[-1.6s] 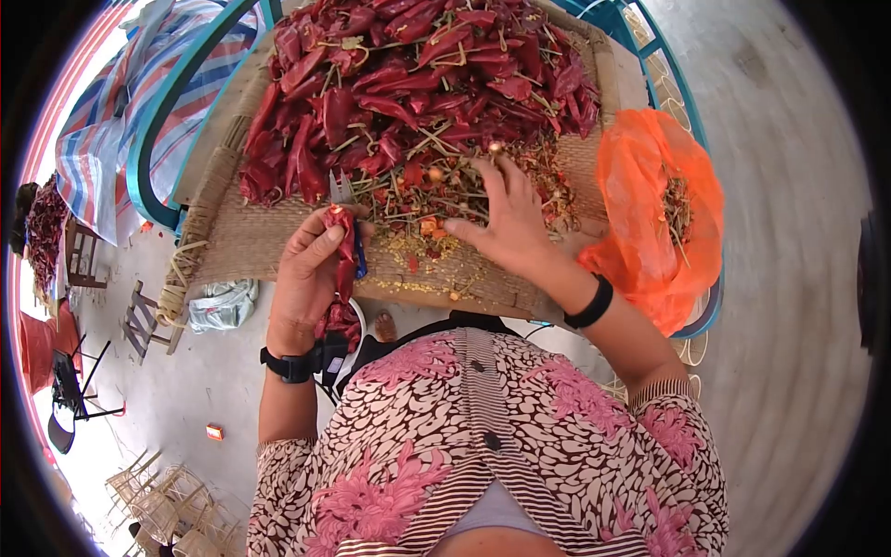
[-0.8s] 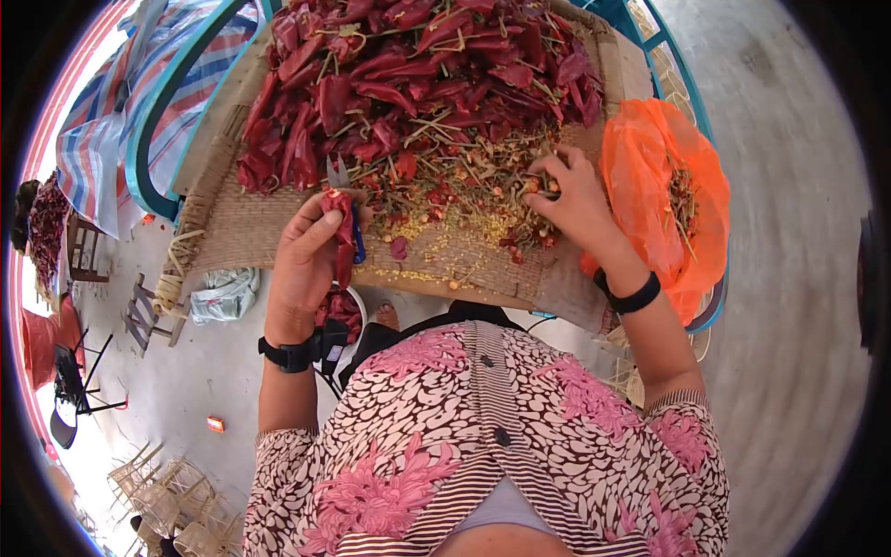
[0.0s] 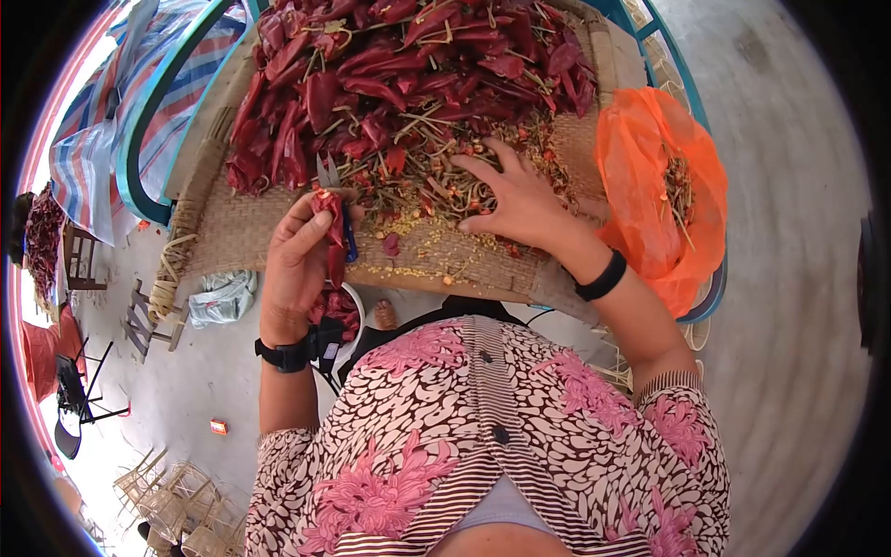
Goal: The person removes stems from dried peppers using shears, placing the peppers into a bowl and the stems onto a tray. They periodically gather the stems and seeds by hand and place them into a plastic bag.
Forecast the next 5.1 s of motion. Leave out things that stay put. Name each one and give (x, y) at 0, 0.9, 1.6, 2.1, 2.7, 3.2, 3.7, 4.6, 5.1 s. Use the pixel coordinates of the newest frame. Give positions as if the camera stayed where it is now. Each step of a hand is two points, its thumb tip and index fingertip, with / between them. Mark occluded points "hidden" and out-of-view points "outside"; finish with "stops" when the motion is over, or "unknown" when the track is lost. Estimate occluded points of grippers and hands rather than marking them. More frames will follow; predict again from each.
small blue-handled shears: (337, 203) (339, 204) (346, 208) (348, 208) (419, 271) (451, 218) (521, 211) (573, 194) (534, 174)
bunch of dried red peppers: (330, 226) (333, 232) (338, 232) (340, 232) (411, 280) (437, 228) (507, 222) (366, 108) (462, 212)
large handful of pepper stems and seeds: (490, 178) (612, 146) (677, 189) (685, 202) stops
small handful of pepper stems and seeds: hidden hidden hidden (532, 220) (561, 190) (695, 202) hidden hidden hidden
left hand: (324, 213)/(337, 188) (326, 217)/(338, 194) (329, 217)/(341, 196) (334, 219)/(348, 193) (419, 266)/(432, 256) (450, 201)/(456, 195) (516, 199)/(524, 180) (391, 113)/(363, 102) (509, 206)/(492, 179)
right hand: (470, 219)/(463, 160) (642, 116)/(597, 106) (679, 197)/(687, 165) (570, 243)/(561, 194) (564, 182)/(557, 164) (702, 207)/(708, 182) (548, 216)/(513, 190) (540, 202)/(539, 197) (499, 186)/(496, 181)

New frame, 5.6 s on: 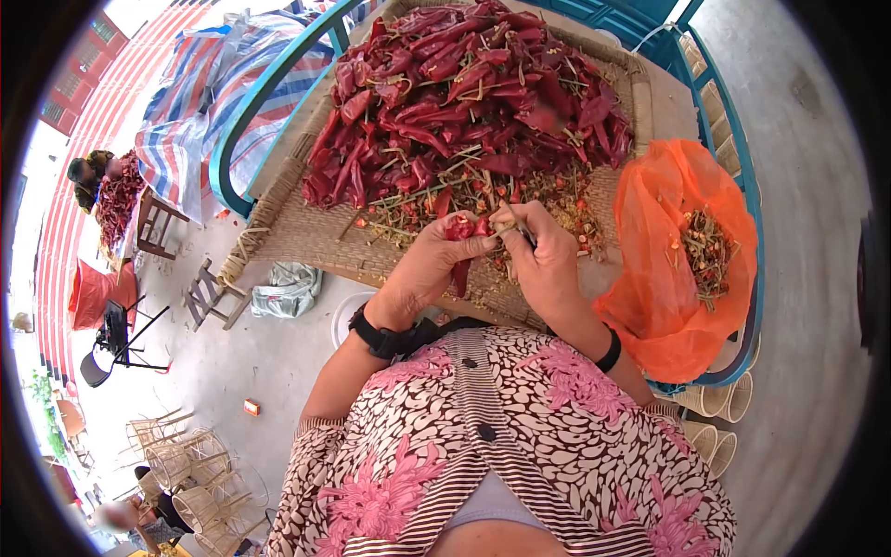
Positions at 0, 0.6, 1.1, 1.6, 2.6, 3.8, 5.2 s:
small blue-handled shears: (526, 234) (534, 232) (528, 211) (536, 219) (512, 235) (488, 263) (480, 210)
bunch of dried red peppers: (462, 237) (453, 259) (423, 230) (479, 226) (443, 243) (423, 279) (365, 241)
left hand: (490, 240)/(487, 230) (477, 277)/(469, 264) (445, 240)/(437, 231) (493, 237)/(491, 216) (477, 260)/(478, 248) (443, 300)/(459, 290) (389, 248)/(380, 240)
right hand: (503, 224)/(505, 221) (525, 211)/(518, 211) (529, 220)/(531, 207) (515, 219)/(517, 211) (491, 225)/(489, 228) (478, 231)/(473, 235) (441, 200)/(440, 193)

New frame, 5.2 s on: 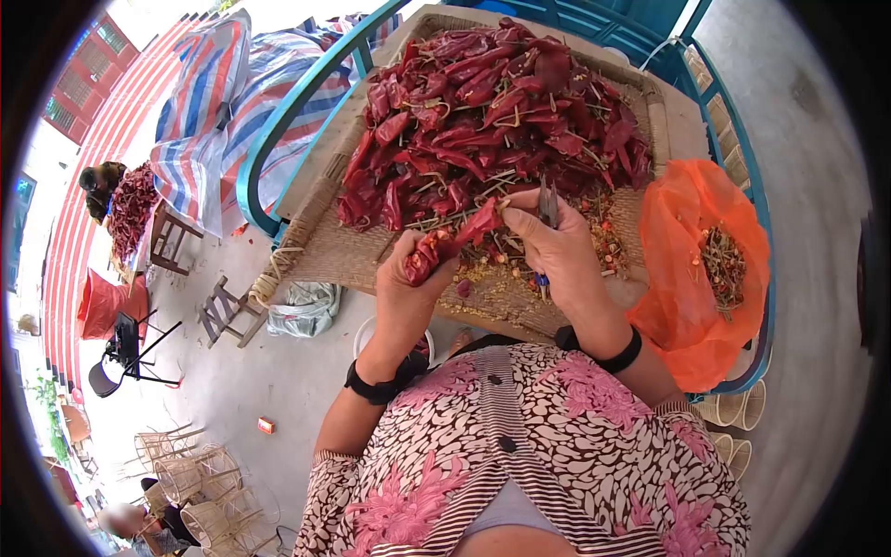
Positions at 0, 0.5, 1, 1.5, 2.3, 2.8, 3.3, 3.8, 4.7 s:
small blue-handled shears: (546, 226) (536, 253) (536, 235) (520, 292) (711, 259) (514, 277) (448, 257) (450, 233) (501, 227)
bunch of dried red peppers: (429, 255) (464, 260) (465, 253) (455, 281) (385, 213) (355, 207) (374, 278) (371, 267) (367, 295)
left hand: (453, 262)/(445, 254) (496, 275)/(482, 245) (495, 257)/(490, 236) (480, 296)/(484, 269) (399, 230)/(389, 205) (384, 206)/(380, 200) (372, 249)/(380, 241) (399, 271)/(388, 238) (397, 296)/(388, 280)
right hand: (512, 216)/(506, 210) (501, 252)/(506, 242) (502, 234)/(507, 232) (508, 269)/(502, 264) (710, 255)/(712, 244) (490, 267)/(488, 248) (416, 242)/(421, 236) (418, 236)/(418, 229) (517, 184)/(522, 169)

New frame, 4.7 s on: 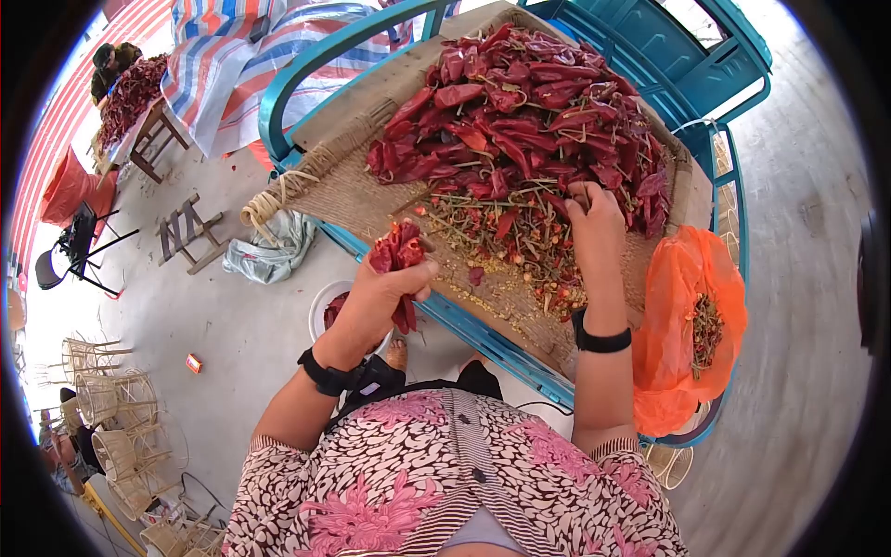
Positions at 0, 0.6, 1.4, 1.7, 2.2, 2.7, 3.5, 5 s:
small blue-handled shears: (572, 237) (600, 245) (542, 265) (558, 258) (694, 308) (645, 305) (522, 280) (522, 284)
bunch of dried red peppers: (398, 259) (458, 241) (479, 238) (482, 261) (484, 269) (459, 248) (442, 255) (471, 263)
left hand: (436, 271)/(426, 250) (496, 239)/(499, 228) (500, 251)/(499, 230) (516, 285)/(520, 257) (509, 298)/(520, 273) (486, 271)/(488, 242) (469, 270)/(471, 243) (500, 281)/(499, 260)
right hand: (573, 199)/(580, 187) (575, 223)/(581, 219) (512, 242)/(511, 233) (543, 226)/(535, 237) (680, 272)/(684, 272) (628, 304)/(626, 291) (507, 290)/(517, 261) (512, 291)/(513, 296)

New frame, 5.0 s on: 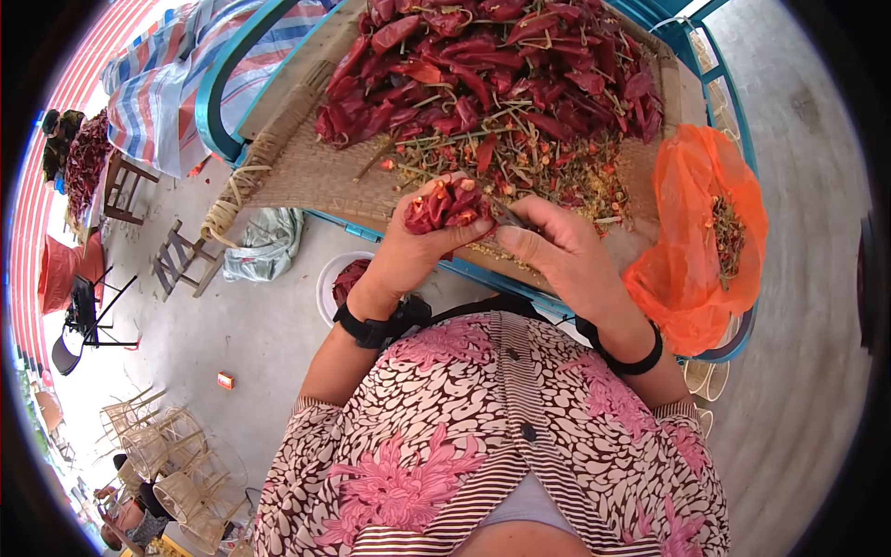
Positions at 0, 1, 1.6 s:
small blue-handled shears: (512, 220) (592, 221) (627, 197)
bunch of dried red peppers: (447, 209) (456, 217) (469, 245)
left hand: (486, 222)/(479, 198) (487, 223)/(480, 204) (497, 270)/(497, 243)
right hand: (501, 231)/(505, 236) (583, 193)/(556, 186) (617, 168)/(607, 168)

